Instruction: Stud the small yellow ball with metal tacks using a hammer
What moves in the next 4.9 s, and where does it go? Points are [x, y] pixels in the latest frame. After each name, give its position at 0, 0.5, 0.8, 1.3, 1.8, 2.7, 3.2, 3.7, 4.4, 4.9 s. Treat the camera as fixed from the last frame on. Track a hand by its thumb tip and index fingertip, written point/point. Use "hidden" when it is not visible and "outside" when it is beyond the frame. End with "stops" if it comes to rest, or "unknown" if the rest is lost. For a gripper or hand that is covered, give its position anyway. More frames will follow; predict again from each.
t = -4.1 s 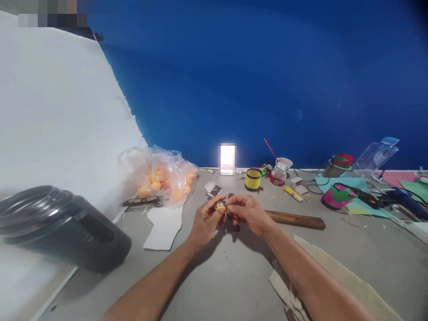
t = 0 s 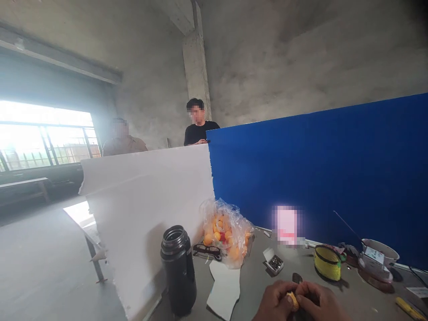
small yellow ball studded with tacks: [292, 300] [290, 297] [291, 299] [289, 288] [291, 286] [293, 291] [292, 289] [295, 292] [287, 287] [277, 274]
wooden-handled claw hammer: [298, 279] [298, 279] [298, 279] [298, 279] [298, 279] [298, 279] [298, 279] [298, 279] [298, 279] outside
left hand: [298, 299]/[300, 292] [300, 301]/[301, 291] [304, 310]/[302, 293] [302, 294]/[299, 279] [297, 292]/[293, 271] [299, 297]/[297, 277] [297, 295]/[293, 277] [304, 302]/[296, 277] [290, 284]/[292, 275] [290, 282]/[286, 270]
right hand: [295, 294]/[299, 305] [297, 299]/[298, 306] [300, 300]/[302, 307] [301, 284]/[300, 286] [302, 287]/[302, 290] [298, 290]/[302, 295] [294, 289]/[300, 294] [295, 287]/[306, 296] [302, 296]/[303, 296] [325, 320]/[326, 311]

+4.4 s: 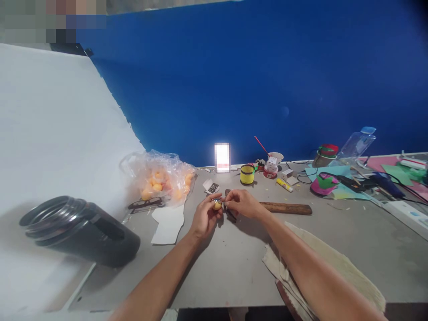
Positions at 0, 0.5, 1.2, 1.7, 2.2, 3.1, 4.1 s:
small yellow ball studded with tacks: [217, 204] [209, 199] [211, 204] [213, 205] [212, 206] [207, 209] [207, 206]
wooden-handled claw hammer: [268, 208] [269, 208] [261, 201] [257, 197] [262, 203] [269, 201] [266, 203]
left hand: [218, 202]/[221, 195] [218, 200]/[216, 193] [223, 206]/[220, 203] [223, 210]/[220, 202] [222, 209]/[221, 204] [212, 196]/[211, 204] [206, 191]/[211, 200]
right hand: [227, 204]/[228, 204] [241, 210]/[242, 205] [228, 200]/[235, 198] [230, 195]/[235, 193] [228, 202]/[234, 199] [243, 205]/[242, 203] [240, 196]/[241, 201]

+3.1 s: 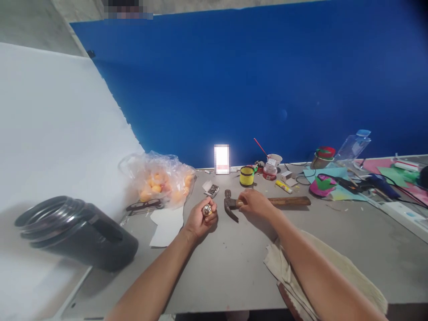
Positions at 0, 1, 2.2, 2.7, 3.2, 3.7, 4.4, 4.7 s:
small yellow ball studded with tacks: [207, 210] [207, 207] [200, 202] stops
left hand: [212, 197]/[211, 205] [207, 192]/[211, 201] [197, 189]/[201, 198] stops
right hand: [243, 207]/[242, 204] [240, 197]/[241, 203] [213, 191]/[211, 188] [213, 191]/[211, 190] [212, 191]/[211, 191] [212, 191]/[211, 191] [213, 187]/[213, 188] [212, 192]/[211, 191]

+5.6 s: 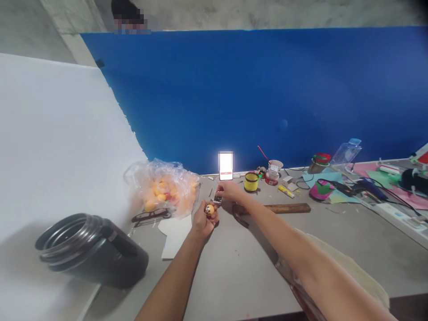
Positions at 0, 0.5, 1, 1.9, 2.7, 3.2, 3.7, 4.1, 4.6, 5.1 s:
small yellow ball studded with tacks: [210, 210] [219, 207] [229, 211] [229, 218] [227, 218] [227, 218] [230, 219] [230, 219] [233, 222] [233, 222]
metal tack: hidden [230, 211] [238, 209] [231, 217] [230, 220] hidden hidden hidden hidden hidden
left hand: [207, 196]/[211, 205] [218, 202]/[222, 199] [229, 207]/[228, 204] [228, 205]/[233, 216] [224, 204]/[231, 217] [225, 208]/[232, 220] [226, 211]/[232, 222] [227, 213]/[232, 222] [229, 210]/[233, 223] [230, 209]/[236, 224]
right hand: [219, 194]/[218, 195] [229, 212]/[231, 210] [241, 207]/[241, 209] [231, 219]/[232, 221] [231, 219]/[231, 222] [234, 219]/[231, 224] [234, 220]/[234, 224] [236, 219]/[234, 223] [235, 216]/[236, 219] [234, 224]/[235, 220]

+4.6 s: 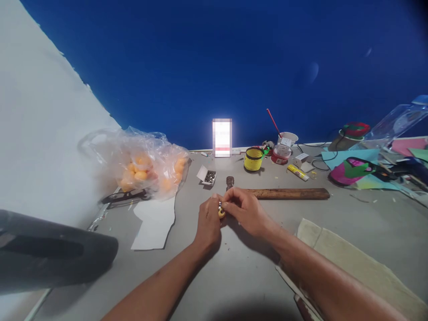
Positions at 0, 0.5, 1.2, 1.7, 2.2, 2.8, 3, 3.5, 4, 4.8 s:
small yellow ball studded with tacks: [221, 211] [222, 211] [220, 207] [220, 210] [220, 211] [219, 210] [220, 210] [217, 202] [218, 197] [211, 195]
left hand: [217, 195]/[222, 212] [219, 195]/[227, 213] [222, 192]/[226, 205] [221, 191]/[223, 208] [221, 192]/[224, 210] [216, 191]/[225, 210] [218, 190]/[226, 210] [215, 187]/[222, 196] [215, 193]/[218, 185] [206, 186]/[213, 185]
right hand: [225, 204]/[226, 207] [223, 215]/[225, 209] [225, 208]/[224, 205] [228, 212]/[221, 207] [226, 213]/[222, 206] [223, 214]/[220, 206] [224, 213]/[219, 205] [239, 192]/[234, 189] [247, 199]/[245, 192] [245, 197]/[246, 194]

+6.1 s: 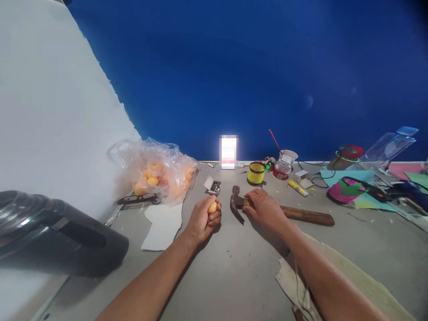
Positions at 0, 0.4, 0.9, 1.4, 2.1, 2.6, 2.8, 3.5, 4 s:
small yellow ball studded with tacks: [213, 207] [214, 210] [215, 200] [202, 197] [202, 199] [209, 205] [211, 206] [213, 208] [216, 206]
wooden-handled claw hammer: [281, 211] [281, 211] [281, 211] [281, 211] [281, 211] [280, 210] [285, 214] [265, 214] [269, 211]
left hand: [219, 197]/[216, 202] [219, 195]/[219, 205] [214, 195]/[216, 189] [188, 185]/[204, 188] [189, 184]/[204, 193] [208, 189]/[214, 198] [211, 192]/[214, 199] [208, 189]/[217, 203] [213, 193]/[220, 197]
right hand: [246, 206]/[246, 201] [246, 201]/[245, 197] [249, 192]/[248, 196] [219, 186]/[219, 185] [232, 190]/[232, 193] [245, 203]/[246, 203] [245, 200]/[249, 197] [236, 211]/[237, 210] [236, 214]/[236, 210]

